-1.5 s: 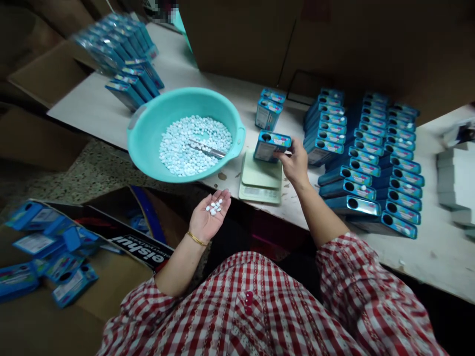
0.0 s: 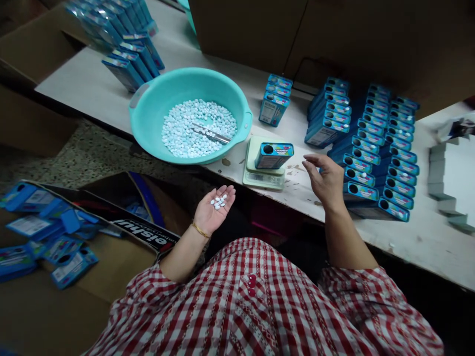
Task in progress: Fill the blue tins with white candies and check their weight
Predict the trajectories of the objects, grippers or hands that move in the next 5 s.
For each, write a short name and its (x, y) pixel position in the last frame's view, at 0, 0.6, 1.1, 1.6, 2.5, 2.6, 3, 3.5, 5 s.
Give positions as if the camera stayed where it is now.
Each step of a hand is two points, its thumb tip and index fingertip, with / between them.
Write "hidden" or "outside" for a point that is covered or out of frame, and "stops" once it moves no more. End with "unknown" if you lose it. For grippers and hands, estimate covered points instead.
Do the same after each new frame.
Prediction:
handful of white candies: (219, 201) (223, 199) (231, 186) (238, 178) (251, 164) (250, 164) (231, 177) (218, 195) (247, 188)
left hand: (217, 190)/(223, 186) (220, 188)/(228, 182) (228, 175)/(236, 171) unknown
right hand: (304, 162)/(302, 158) (281, 168)/(292, 151) (277, 161)/(277, 149) (272, 170)/(253, 166) (291, 157)/(277, 150) (290, 156)/(280, 148) (278, 153)/(285, 145) (321, 160)/(324, 155) (258, 185)/(250, 181)

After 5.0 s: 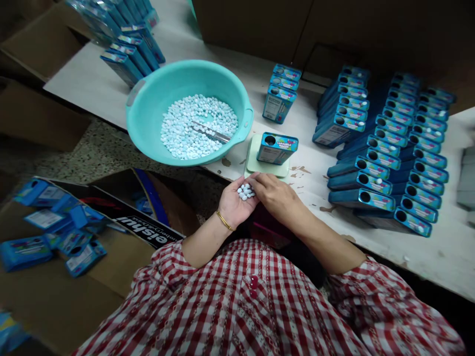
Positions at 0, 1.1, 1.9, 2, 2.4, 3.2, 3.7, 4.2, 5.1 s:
blue candy tin: (277, 148) (277, 148) (277, 148) (277, 148) (277, 148) (275, 109) stops
blue candy tin: (337, 132) (337, 132) (337, 132) (337, 132) (337, 132) (336, 126) (273, 153) (278, 152) (289, 128)
handful of white candies: (246, 192) (235, 181) (241, 229) (242, 228) (233, 215) (223, 210) (230, 213) (236, 216) (205, 144)
left hand: (245, 178)/(255, 171) (232, 165)/(241, 158) (244, 216)/(250, 214) (243, 214)/(250, 212) (233, 202)/(241, 200) (224, 198)/(231, 194) (231, 200)/(238, 196) (237, 203)/(246, 198) (196, 124)/(208, 116)
right hand: (257, 189)/(249, 184) (272, 131)/(265, 130) (249, 227)/(249, 224) (262, 212)/(260, 205) (278, 161)/(292, 139) (325, 123)/(327, 116) (281, 150)/(279, 151) (245, 222)/(240, 213) (287, 139)/(295, 123)

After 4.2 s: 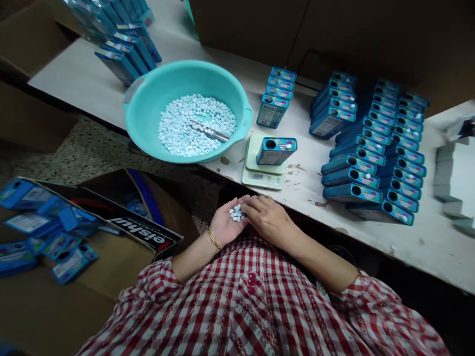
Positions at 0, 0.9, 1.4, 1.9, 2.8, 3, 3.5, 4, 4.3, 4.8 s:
blue candy tin: (276, 150) (287, 127) (221, 110) (216, 94) (274, 146) stops
handful of white candies: (237, 213) (208, 141) hidden hidden (227, 195) (240, 209) (243, 215) (245, 204) (242, 204) (227, 194)
left hand: (237, 200)/(246, 195) (199, 122)/(211, 114) (207, 109)/(215, 103) (203, 110)/(207, 105) (225, 183)/(232, 178) (239, 196)/(244, 193) (247, 203)/(255, 198) (247, 194)/(254, 191) (244, 194)/(251, 191) (230, 187)/(230, 188)
right hand: (246, 217)/(241, 210) (285, 137)/(293, 122) (227, 107)/(211, 106) (210, 99)/(198, 101) (276, 161)/(288, 143) (257, 202)/(254, 188) (253, 217)/(245, 210) (270, 169)/(262, 163) (269, 139)/(262, 134) (272, 194)/(263, 189)

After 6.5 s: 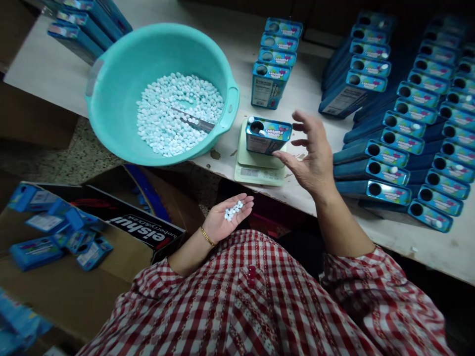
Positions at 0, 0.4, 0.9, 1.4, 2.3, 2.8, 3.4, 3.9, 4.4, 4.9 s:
blue candy tin: (268, 135) (277, 105) (267, 100) stops
blue candy tin: (374, 192) (374, 192) (374, 192) (340, 183) (267, 141) (267, 141) (267, 141) (311, 164) (301, 167) (324, 160)
pale green digital scale: (260, 159) (260, 159) (260, 159) (260, 159) (260, 159) (261, 159) (299, 179) stops
handful of white candies: (233, 211) (226, 210) (220, 208) (228, 214) (219, 211) (237, 202) (258, 190) (255, 191) (258, 181) (261, 172)
left hand: (237, 204)/(244, 195) (230, 203)/(236, 194) (223, 202)/(230, 190) (232, 207)/(239, 195) (222, 202)/(227, 196) (232, 174)/(235, 168) (265, 183)/(271, 176) (253, 176)/(265, 176) unknown
right hand: (274, 154)/(290, 112) (283, 104)/(278, 82) (321, 139)/(322, 122) (346, 192)/(343, 191) (305, 164)/(301, 160) (270, 164)/(284, 134) (322, 197)/(347, 171) (319, 176)/(324, 159) (303, 184)/(283, 178) (322, 168)/(333, 150)

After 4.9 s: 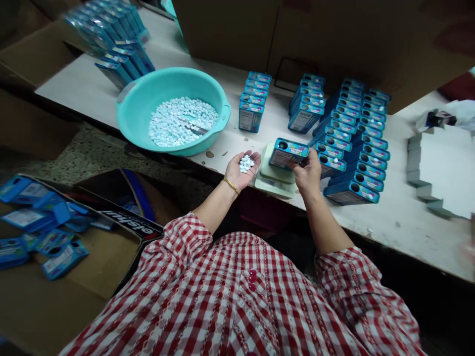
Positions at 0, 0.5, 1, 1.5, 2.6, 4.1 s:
blue candy tin: (289, 154) (252, 123) stops
handful of white candies: (246, 164) (233, 201) (248, 217) (254, 211) (248, 202) (225, 198)
left hand: (244, 154)/(249, 151) (235, 190)/(238, 189) (252, 209)/(258, 206) (258, 202)/(264, 200) (249, 192)/(255, 189) (229, 188)/(230, 188)
right hand: (289, 159)/(295, 147) (274, 206)/(271, 195) (258, 221)/(251, 217) (265, 212)/(259, 210) (324, 152)/(320, 145) (294, 140)/(291, 133)

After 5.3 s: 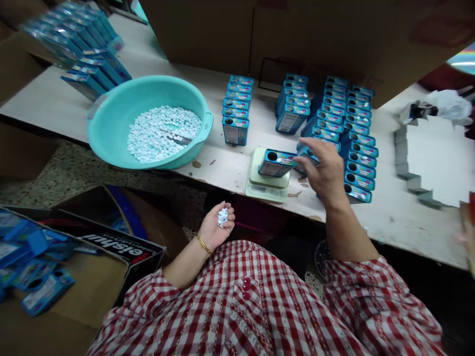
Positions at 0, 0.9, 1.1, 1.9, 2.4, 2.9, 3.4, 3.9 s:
blue candy tin: (277, 163) (275, 160) (275, 160) (275, 160) (275, 160) (263, 152) (232, 145) (268, 158)
handful of white candies: (223, 217) (227, 212) (229, 211) (241, 216) (235, 214) (210, 214) (210, 210) (227, 212)
left hand: (226, 203)/(228, 205) (227, 202)/(231, 200) (228, 201)/(233, 199) (242, 205)/(247, 202) (235, 203)/(242, 201) (210, 205)/(215, 200) (210, 200)/(213, 196) (226, 201)/(233, 198)
right hand: (294, 158)/(294, 141) (286, 167)/(281, 162) (281, 163)/(275, 157) (254, 220)/(248, 219) (292, 156)/(290, 148) (269, 157)/(267, 142) (241, 148)/(237, 134) (259, 187)/(254, 175)

